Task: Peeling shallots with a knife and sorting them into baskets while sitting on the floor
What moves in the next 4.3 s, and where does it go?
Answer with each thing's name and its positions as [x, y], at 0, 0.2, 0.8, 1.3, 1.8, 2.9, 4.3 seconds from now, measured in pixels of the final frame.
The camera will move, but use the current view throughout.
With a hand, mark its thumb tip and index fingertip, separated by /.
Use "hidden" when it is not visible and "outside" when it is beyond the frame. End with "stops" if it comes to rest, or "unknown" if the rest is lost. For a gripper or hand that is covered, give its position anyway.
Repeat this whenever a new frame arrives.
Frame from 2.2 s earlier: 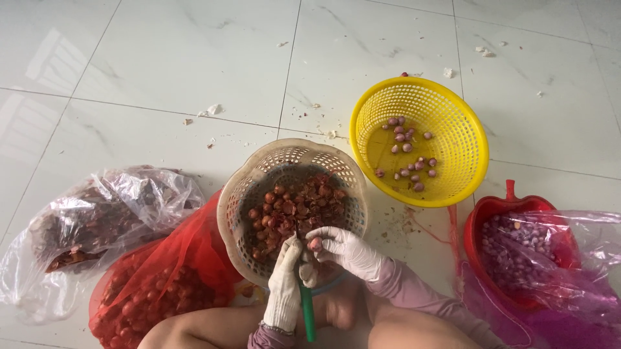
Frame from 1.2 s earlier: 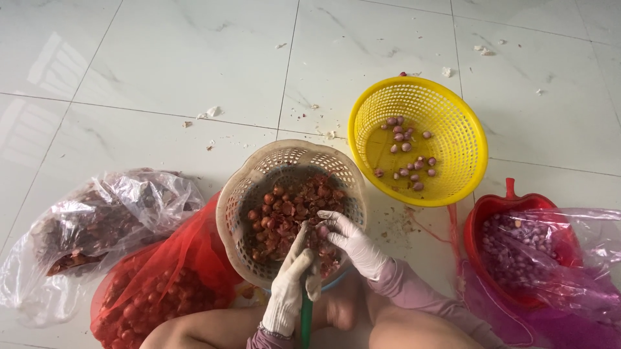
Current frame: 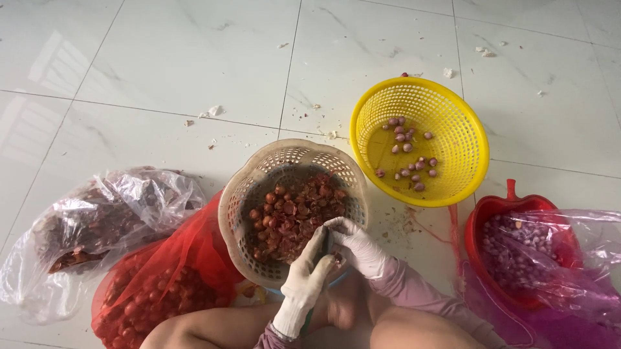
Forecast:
left hand: [330, 262]/[320, 232] [311, 252]/[309, 223] [315, 255]/[315, 227] [315, 258]/[315, 225] [324, 265]/[317, 225] [311, 252]/[304, 225] [327, 263]/[316, 229]

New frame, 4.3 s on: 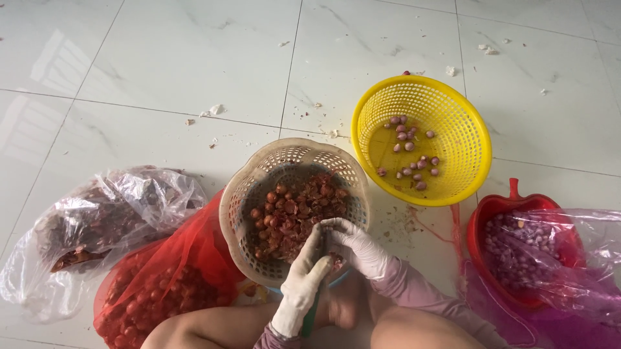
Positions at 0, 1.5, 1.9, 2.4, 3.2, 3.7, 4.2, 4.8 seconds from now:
green-handled knife: [316, 283] [303, 282] [297, 280] [296, 276] [311, 280] [314, 283] [298, 285] [301, 285]
small shallot: [328, 235] [432, 149] stops
small shallot: hidden hidden hidden [323, 196] [314, 229] [312, 233] [321, 232] [321, 225]
left hand: [327, 263]/[316, 228] [302, 246]/[300, 221] [294, 244]/[290, 219] [293, 244]/[288, 220] [314, 251]/[304, 219] [313, 248]/[309, 225] [289, 243]/[295, 237] [307, 256]/[290, 218]
right hand: [332, 234]/[323, 223] [387, 182]/[369, 173] [342, 211]/[325, 191] [327, 202]/[323, 184] [319, 233]/[313, 220] [317, 243]/[316, 228] [328, 231]/[315, 221] [327, 227]/[320, 216]

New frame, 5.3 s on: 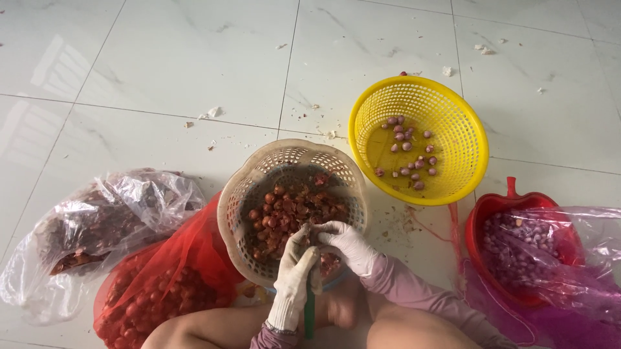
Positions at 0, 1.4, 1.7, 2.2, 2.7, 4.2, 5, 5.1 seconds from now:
left hand: [313, 251]/[305, 228] [321, 256]/[312, 228] [310, 244]/[307, 228] [321, 256]/[311, 230] [316, 254]/[309, 227] [327, 258]/[316, 230] [309, 246]/[301, 224] [298, 241]/[290, 224]

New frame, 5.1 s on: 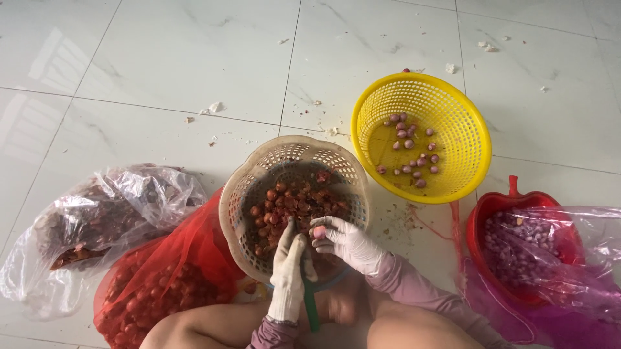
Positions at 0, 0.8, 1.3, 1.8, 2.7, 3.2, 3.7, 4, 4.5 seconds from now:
green-handled knife: [306, 276] [313, 282] [307, 278] [311, 280] [290, 275] [278, 270] [301, 281] [310, 281] [308, 282]
small shallot: [319, 232] [323, 227] [321, 226] [322, 225] [378, 141] stops
small shallot: hidden hidden hidden hidden hidden hidden [311, 222] [317, 227] [313, 236]
left hand: [298, 239]/[290, 221] [320, 252]/[313, 226] [300, 242]/[289, 219] [312, 248]/[307, 222] [281, 237]/[268, 215] [270, 243]/[250, 221] [305, 249]/[300, 215] [318, 257]/[310, 225] [311, 251]/[310, 232]
right hand: [326, 231]/[316, 223] [323, 231]/[319, 220] [332, 223]/[320, 216] [328, 226]/[326, 217] [337, 220]/[331, 195] [298, 221]/[293, 216] [315, 225]/[310, 214] [323, 232]/[322, 223] [319, 235]/[309, 225]

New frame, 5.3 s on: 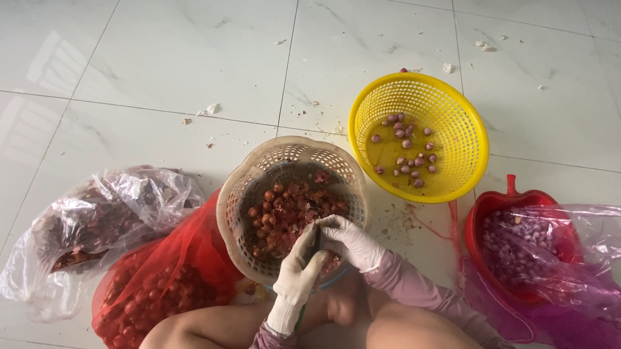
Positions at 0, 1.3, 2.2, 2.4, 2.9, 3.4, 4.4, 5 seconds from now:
left hand: [323, 258]/[312, 229] [308, 253]/[306, 221] [312, 255]/[308, 223] [319, 253]/[313, 228] [320, 260]/[313, 226] [315, 254]/[309, 226] [314, 257]/[307, 227] [307, 249]/[300, 223]

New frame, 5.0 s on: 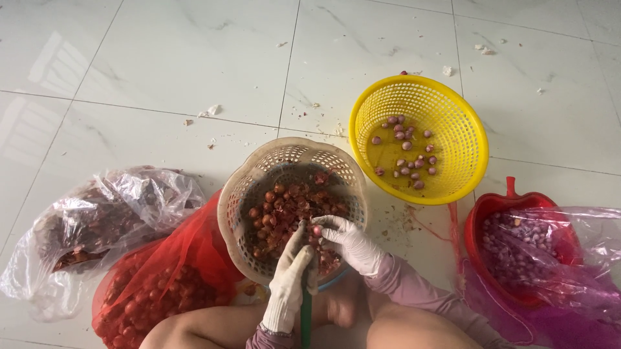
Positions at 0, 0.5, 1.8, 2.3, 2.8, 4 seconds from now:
left hand: [307, 249]/[300, 223] [308, 254]/[310, 225] [308, 253]/[304, 224] [314, 254]/[306, 225] [311, 254]/[306, 226] [321, 256]/[314, 229]

